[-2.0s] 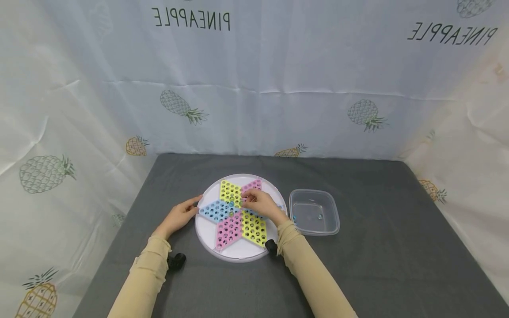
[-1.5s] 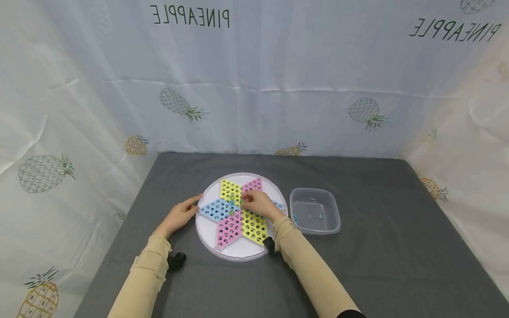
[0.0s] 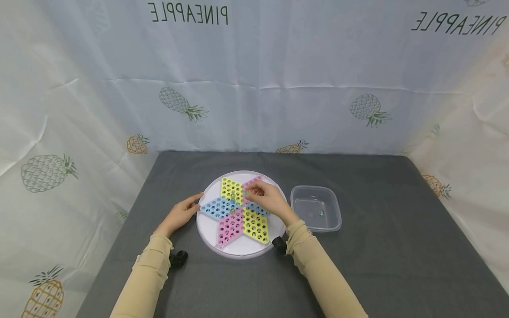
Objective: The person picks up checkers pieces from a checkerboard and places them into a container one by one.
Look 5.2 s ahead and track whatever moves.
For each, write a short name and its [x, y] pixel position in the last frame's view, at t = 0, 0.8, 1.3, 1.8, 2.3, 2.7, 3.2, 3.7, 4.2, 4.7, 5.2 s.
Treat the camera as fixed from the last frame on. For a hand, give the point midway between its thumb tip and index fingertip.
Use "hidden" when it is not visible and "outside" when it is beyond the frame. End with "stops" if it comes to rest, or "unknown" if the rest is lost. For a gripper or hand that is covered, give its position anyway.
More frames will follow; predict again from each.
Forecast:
green glass marble: [246, 193] [274, 189] [292, 191] [299, 192] [299, 194] [296, 200] stops
right hand: [245, 195] [272, 191] [291, 194] [299, 194] [299, 192] [300, 193] [300, 192] [299, 190] [288, 188] [264, 192] [245, 199]

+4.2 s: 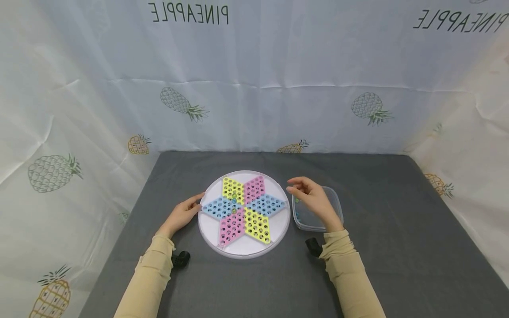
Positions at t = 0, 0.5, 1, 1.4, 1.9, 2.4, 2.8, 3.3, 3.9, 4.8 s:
yellow-green glass marble: [234, 211] [234, 211] [234, 211] [234, 211] [234, 211] [234, 211] [234, 210] [239, 208] [260, 199] [301, 198]
right hand: [289, 187] [265, 191] [247, 198] [240, 201] [232, 213] [231, 214] [231, 214] [237, 213] [259, 202] [301, 198]

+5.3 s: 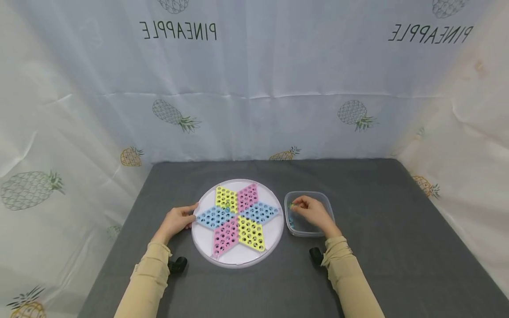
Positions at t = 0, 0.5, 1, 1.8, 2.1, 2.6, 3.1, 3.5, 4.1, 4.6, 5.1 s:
right hand: [293, 208] [293, 208] [294, 206] [295, 206] [295, 203] [280, 198] [249, 197] [235, 200] [228, 208] stops

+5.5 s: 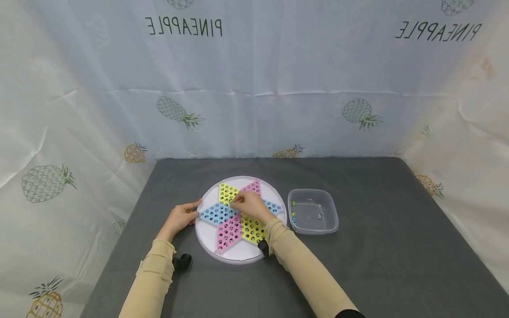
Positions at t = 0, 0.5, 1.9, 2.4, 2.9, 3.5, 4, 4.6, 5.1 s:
blue glass marble: [231, 204] [237, 201] [288, 189] [299, 192] [298, 197] [298, 201] [299, 202] [300, 203] [326, 221]
right hand: [230, 207] [236, 203] [289, 191] [300, 193] [301, 197] stops

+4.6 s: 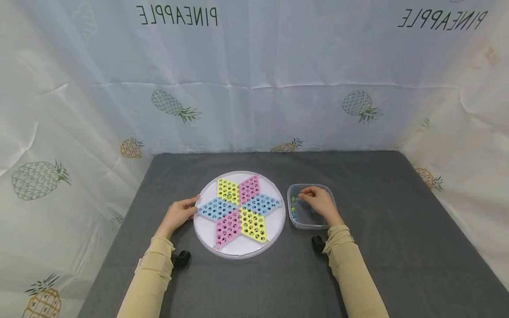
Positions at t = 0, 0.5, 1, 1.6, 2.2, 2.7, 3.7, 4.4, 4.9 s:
blue glass marble: [298, 199] [325, 217] stops
right hand: [302, 195] [301, 192] [297, 188] [281, 185] [247, 189] [233, 192] [227, 199] [228, 198] [229, 195]

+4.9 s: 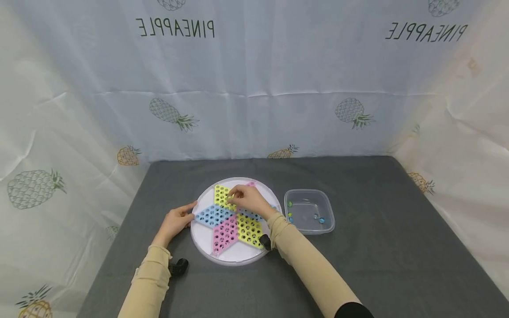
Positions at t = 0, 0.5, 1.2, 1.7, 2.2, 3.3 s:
pale green glass marble: [229, 198] [236, 196] [266, 193] [289, 193] [294, 197] hidden
right hand: [227, 200] [234, 199] [266, 195] [289, 194] [295, 198] unknown

